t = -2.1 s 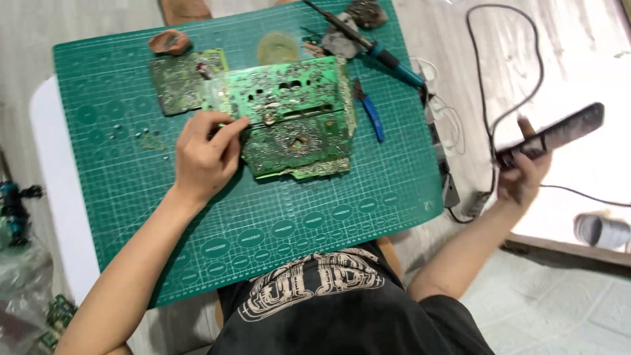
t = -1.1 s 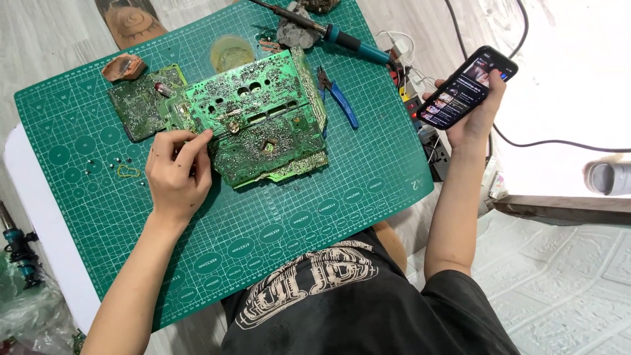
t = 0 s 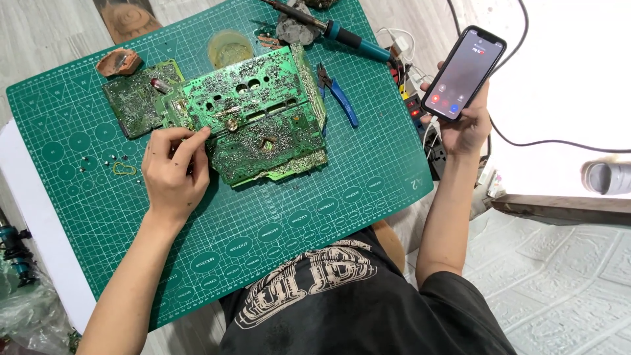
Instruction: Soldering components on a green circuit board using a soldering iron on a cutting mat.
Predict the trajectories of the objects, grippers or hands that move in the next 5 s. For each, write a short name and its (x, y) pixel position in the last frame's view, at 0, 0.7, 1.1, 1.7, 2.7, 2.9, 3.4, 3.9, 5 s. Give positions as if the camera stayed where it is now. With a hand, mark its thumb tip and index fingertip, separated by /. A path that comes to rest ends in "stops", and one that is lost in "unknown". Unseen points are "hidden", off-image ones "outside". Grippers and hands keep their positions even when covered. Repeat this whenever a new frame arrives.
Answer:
black smartphone: (463, 74) (457, 82) (458, 84) (453, 90) (456, 86) (456, 84) (450, 88) (451, 109) (438, 102)
right hand: (463, 109)/(473, 56) (456, 115)/(465, 64) (449, 119)/(468, 69) (457, 96)/(461, 79) (447, 115)/(460, 77) (426, 120)/(462, 78) (455, 105)/(457, 80) (481, 100)/(457, 88) (455, 91)/(434, 84)

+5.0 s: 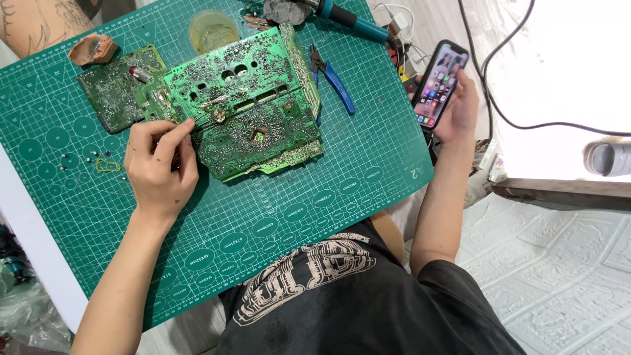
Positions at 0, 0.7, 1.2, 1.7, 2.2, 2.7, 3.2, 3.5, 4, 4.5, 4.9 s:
black smartphone: (441, 85) (441, 77) (440, 73) (439, 74) (438, 75) (437, 76) (442, 98) (437, 102) (424, 109) hidden hidden
thin metal tweezers: (200, 126) (203, 126) (202, 125) (201, 126) (203, 125) (203, 125) (201, 125) (200, 125) (199, 126) (166, 161) (168, 165)
left hand: (185, 132)/(190, 122) (186, 134)/(193, 123) (186, 132)/(192, 122) (185, 133)/(190, 122) (187, 134)/(191, 122) (188, 133)/(192, 121) (185, 133)/(190, 122) (180, 130)/(194, 121) (179, 131)/(192, 122) (144, 170)/(159, 156) (144, 169)/(163, 161)
right hand: (459, 72)/(437, 65) (465, 83)/(435, 60) (447, 106)/(437, 60) (446, 109)/(436, 60) (448, 114)/(434, 63) (440, 111)/(432, 63) (465, 84)/(434, 70) (466, 85)/(442, 77) (452, 96)/(433, 94) (311, 154)/(309, 149) (323, 165)/(321, 161)

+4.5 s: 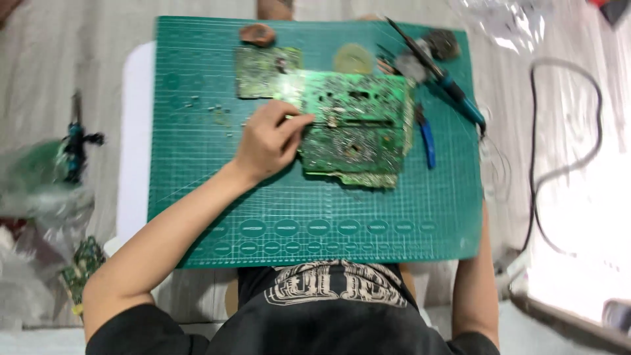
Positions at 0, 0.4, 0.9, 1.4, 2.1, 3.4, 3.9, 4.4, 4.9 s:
teal-handled soldering iron: (443, 80) (443, 80) (443, 80) (411, 99) (408, 109) (423, 66) (431, 76) (420, 77) (434, 70)
thin metal tweezers: (317, 122) (317, 126) (289, 136) (287, 132) (282, 129) (281, 106) (290, 106) (313, 110) (320, 111)
left hand: (298, 124)/(315, 116) (299, 123)/(315, 122) (276, 139)/(284, 126) (278, 138)/(287, 125) (279, 135)/(286, 123) (277, 114)/(281, 102) (290, 108)/(293, 105) (305, 109)/(309, 104) (309, 108)/(313, 101)
right hand: (421, 166)/(418, 161) (426, 182)/(425, 178) (511, 165)/(512, 157) (432, 109)/(431, 104) (440, 98)/(437, 80) (486, 23)/(497, 26) (496, 15)/(494, 39) (478, 20)/(486, 39) (493, 13)/(504, 33)

